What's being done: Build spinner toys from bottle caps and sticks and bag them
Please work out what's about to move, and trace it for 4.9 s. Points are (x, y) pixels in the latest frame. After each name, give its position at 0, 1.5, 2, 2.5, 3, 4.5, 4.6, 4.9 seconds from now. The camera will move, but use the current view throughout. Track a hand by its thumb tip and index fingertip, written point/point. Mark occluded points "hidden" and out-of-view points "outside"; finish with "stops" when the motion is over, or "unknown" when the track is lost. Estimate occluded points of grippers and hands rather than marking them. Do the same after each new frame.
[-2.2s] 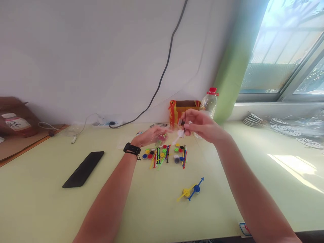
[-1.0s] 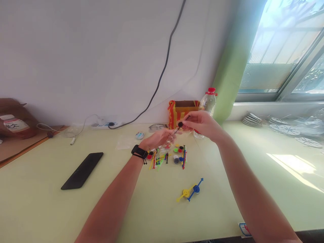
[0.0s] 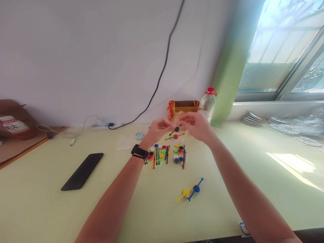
clear plastic bag: (175, 134) (172, 155) (174, 158) (172, 157) (174, 158) (176, 162) stops
black spinner toy: (177, 129) hidden (165, 163) (165, 162) (167, 162) hidden hidden hidden
yellow spinner toy: (186, 193) (185, 193) (185, 163) (174, 144) (173, 152) (171, 164) stops
blue spinner toy: (196, 189) (196, 189) (196, 189) (196, 189) (196, 189) (184, 144) (181, 147) (181, 160)
left hand: (176, 128)/(172, 129) (177, 163)/(174, 156) (178, 169)/(174, 162) (177, 165)/(173, 161) (176, 165)/(173, 161) (181, 171)/(174, 170) stops
right hand: (181, 123)/(180, 123) (186, 201)/(184, 199) (189, 161)/(185, 158) (178, 138)/(175, 141) (181, 147)/(180, 151) (186, 134)/(181, 136) (183, 136)/(178, 138) (184, 146)/(179, 145)

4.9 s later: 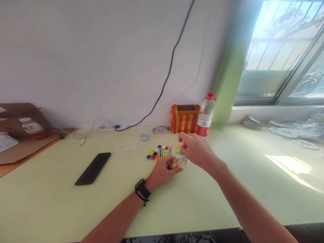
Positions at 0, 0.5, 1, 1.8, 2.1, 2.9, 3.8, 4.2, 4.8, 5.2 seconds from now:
clear plastic bag: (179, 162) (179, 162) (176, 166) (181, 171) (181, 172) (176, 174) (175, 170) (174, 170) (175, 168) (176, 168)
black spinner toy: hidden hidden (169, 167) (174, 174) (175, 176) (170, 175) (168, 173) (167, 174) (168, 171) (169, 170)
yellow spinner toy: (174, 164) (176, 165) (176, 166) (181, 171) (181, 173) (176, 175) (175, 173) (175, 173) (176, 170) (175, 170)
blue spinner toy: (184, 158) (183, 162) (183, 164) (188, 171) (188, 172) (184, 179) (183, 174) (182, 174) (183, 171) (183, 171)
left hand: (184, 170)/(177, 168) (184, 169)/(182, 164) (178, 159)/(179, 159) (177, 158)/(177, 160) (176, 159)/(177, 160) (172, 155)/(172, 154) (169, 153)/(168, 150) (169, 154)/(167, 153) (169, 155)/(169, 150) (168, 154)/(168, 153)
right hand: (186, 146)/(182, 145) (183, 150)/(183, 141) (183, 151)/(181, 153) (176, 162)/(177, 152) (175, 163)/(176, 152) (177, 161)/(178, 158) (184, 153)/(183, 155) (182, 155)/(182, 154) (183, 154)/(181, 150) (185, 153)/(182, 154)

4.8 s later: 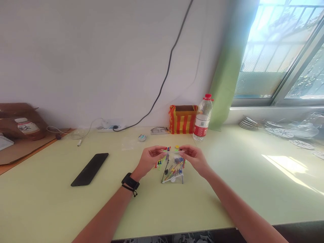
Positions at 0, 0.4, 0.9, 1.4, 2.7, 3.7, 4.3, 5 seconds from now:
clear plastic bag: (173, 168) (174, 168) (174, 167) (173, 168) (173, 167) (176, 181) (178, 183) (182, 185)
black spinner toy: (166, 171) (167, 171) (167, 170) (166, 170) (167, 168) (169, 181) (171, 183) (174, 186)
yellow spinner toy: (174, 171) (173, 170) (174, 169) (173, 168) (173, 167) (176, 180) (178, 182) (181, 183)
blue spinner toy: (181, 171) (181, 171) (181, 169) (180, 169) (180, 167) (184, 182) (186, 183) (190, 185)
left hand: (167, 155)/(167, 150) (166, 154)/(166, 153) (167, 156)/(166, 152) (167, 155)/(165, 155) (170, 158)/(169, 155) (174, 166)/(173, 169) (175, 168)/(175, 170) (176, 170)/(172, 171)
right hand: (180, 154)/(179, 150) (183, 154)/(180, 154) (181, 155)/(179, 154) (180, 154)/(180, 154) (178, 158)/(177, 156) (178, 167)/(182, 169) (179, 168)/(182, 170) (180, 171)/(186, 171)

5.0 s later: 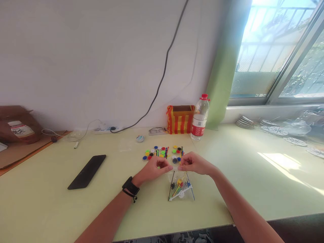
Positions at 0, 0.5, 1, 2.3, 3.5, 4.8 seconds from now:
clear plastic bag: (180, 184) (176, 180) (173, 178) (211, 151) (214, 151) (214, 151)
black spinner toy: (173, 186) (169, 182) (166, 180) hidden hidden hidden
yellow spinner toy: (180, 183) (175, 179) (173, 178) hidden hidden hidden
blue spinner toy: (188, 184) (183, 181) (181, 179) hidden hidden hidden
left hand: (174, 170)/(171, 171) (174, 167)/(173, 169) (172, 166)/(168, 170) (166, 160)/(167, 160) (163, 163)/(161, 164) (165, 159)/(163, 158)
right hand: (178, 171)/(185, 170) (178, 167)/(183, 169) (179, 163)/(182, 165) (207, 150)/(209, 154) (168, 160)/(165, 159) (171, 159)/(168, 158)

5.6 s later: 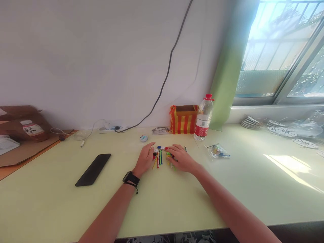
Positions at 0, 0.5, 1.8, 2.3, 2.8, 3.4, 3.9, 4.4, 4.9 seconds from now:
black bottle cap: (179, 161) (179, 161) (179, 161) (179, 161) (179, 161) (179, 161) (179, 160) (170, 155) (164, 160)
left hand: (153, 148)/(156, 144) (149, 145)/(154, 144) (166, 157)/(167, 154) (146, 145)/(150, 143) (162, 156)/(163, 148) (169, 160)/(170, 152) (169, 158)/(172, 154) (170, 157)/(173, 155) (166, 163)/(168, 155)
right hand: (169, 158)/(165, 152) (166, 154)/(164, 150) (176, 159)/(174, 152) (184, 149)/(180, 148) (185, 150)/(182, 146) (184, 151)/(181, 149) (180, 161)/(180, 159) (171, 158)/(171, 159) (184, 149)/(183, 148)

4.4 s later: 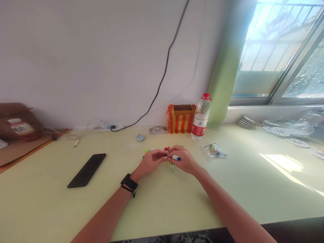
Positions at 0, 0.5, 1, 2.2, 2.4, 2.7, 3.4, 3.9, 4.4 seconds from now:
blue bottle cap: (179, 159) (179, 159) (179, 159) (179, 159) (179, 159) (179, 159) (181, 160) (179, 173) (175, 171)
black bottle cap: (167, 155) (160, 160) hidden (160, 159) stops
left hand: (167, 157)/(170, 155) (163, 163)/(165, 155) (162, 156)/(164, 150) (160, 155)/(161, 147) (161, 154)/(162, 147) (173, 166)/(177, 160) (184, 164)/(185, 160) (180, 176)/(181, 175) (177, 175)/(178, 172)
right hand: (168, 157)/(168, 159) (181, 149)/(180, 148) (173, 170)/(177, 170) (175, 153)/(172, 153) (185, 147)/(183, 147) (183, 152)/(184, 150) (188, 159)/(185, 153) (189, 155)/(187, 156) (186, 155)/(188, 160)

